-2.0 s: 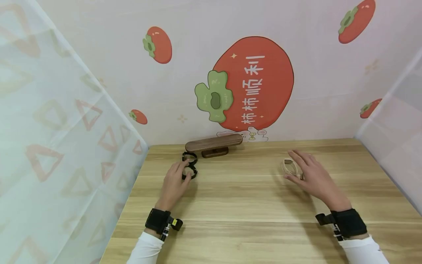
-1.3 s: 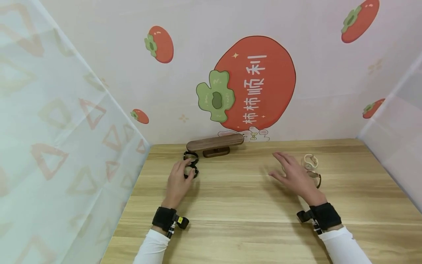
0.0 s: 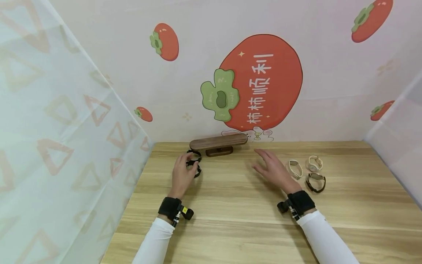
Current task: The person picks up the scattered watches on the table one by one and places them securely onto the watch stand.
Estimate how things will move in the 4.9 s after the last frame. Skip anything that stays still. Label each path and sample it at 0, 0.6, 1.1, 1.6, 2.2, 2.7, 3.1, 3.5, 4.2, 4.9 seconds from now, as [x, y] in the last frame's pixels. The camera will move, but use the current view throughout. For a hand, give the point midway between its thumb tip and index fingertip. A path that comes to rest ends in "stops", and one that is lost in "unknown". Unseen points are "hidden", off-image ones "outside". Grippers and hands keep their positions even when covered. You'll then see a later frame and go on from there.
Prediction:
wooden watch stand: [219, 143] [219, 143] [219, 143] [219, 143] [219, 143] [219, 143] [220, 145] [221, 147] [224, 149] [232, 151]
left hand: [192, 159] [191, 156] [191, 153] [191, 151] [191, 147] [191, 146] [191, 148] [194, 149] [196, 150] [205, 151]
right hand: [251, 158] [249, 153] [247, 151] [248, 147] [244, 141] [243, 140] [244, 141] [245, 143] [248, 145] [257, 148]

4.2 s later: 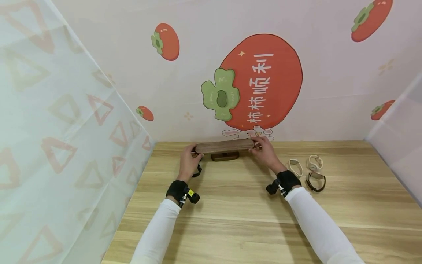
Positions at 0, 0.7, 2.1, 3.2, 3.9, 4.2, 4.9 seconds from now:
wooden watch stand: [225, 148] [233, 150] [247, 155] [251, 157] stops
left hand: [197, 149] [205, 150] [218, 154] [222, 157] [218, 160] [220, 167] [233, 178]
right hand: [248, 144] [257, 148] [274, 154] [279, 157] [287, 161] [295, 166] [316, 172]

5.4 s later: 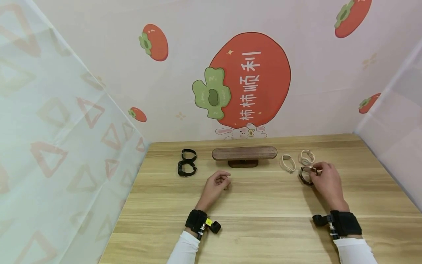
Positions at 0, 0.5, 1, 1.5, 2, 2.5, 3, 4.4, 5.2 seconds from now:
white-dial watch with brown strap: [307, 175] [307, 176] [304, 176] [292, 176] [275, 178] [256, 178] [249, 177] stops
left hand: [228, 178] [227, 179] [227, 180] [228, 180] [234, 182] [244, 173] [242, 174] [243, 174] [245, 176]
right hand: [312, 171] [313, 173] [309, 173] [295, 172] [277, 173] [257, 173] [249, 172] [246, 174] [246, 177]

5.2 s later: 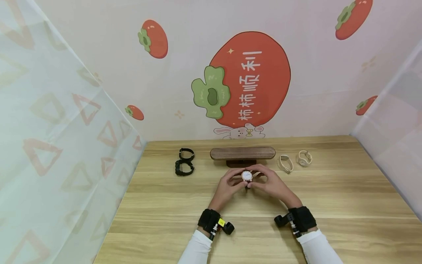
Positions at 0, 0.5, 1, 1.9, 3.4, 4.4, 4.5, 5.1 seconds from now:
white-dial watch with brown strap: [247, 177] [247, 178] [248, 179] [249, 179] [260, 174] [276, 163] [276, 162] [279, 158]
left hand: [244, 176] [244, 177] [244, 177] [222, 156] [213, 153] stops
right hand: [244, 177] [245, 178] [245, 179] [245, 179] [256, 175] [273, 164] [273, 162] [277, 159]

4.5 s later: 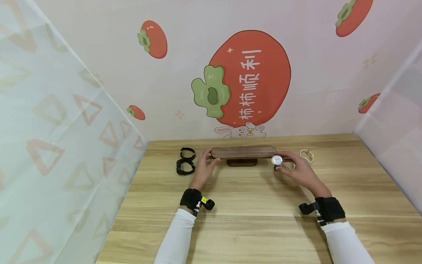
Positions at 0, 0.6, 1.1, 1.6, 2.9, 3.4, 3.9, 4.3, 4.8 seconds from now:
white-dial watch with brown strap: [277, 161] [280, 157] [280, 153] [277, 151] [271, 150] [270, 150] [263, 150] [258, 150] [255, 150]
right hand: [274, 162] [277, 158] [277, 154] [275, 152] [269, 150] [268, 151] [261, 151] [256, 151] [252, 151]

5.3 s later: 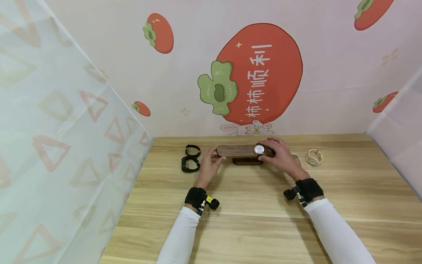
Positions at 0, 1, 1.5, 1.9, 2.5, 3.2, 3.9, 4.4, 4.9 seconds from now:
left hand: [219, 151] [219, 151] [219, 151] [219, 151] [219, 151] [216, 151] [225, 162] [240, 173] [245, 178]
right hand: [257, 151] [254, 152] [251, 151] [251, 151] [250, 152] [262, 151] [289, 154] [297, 159] [296, 162]

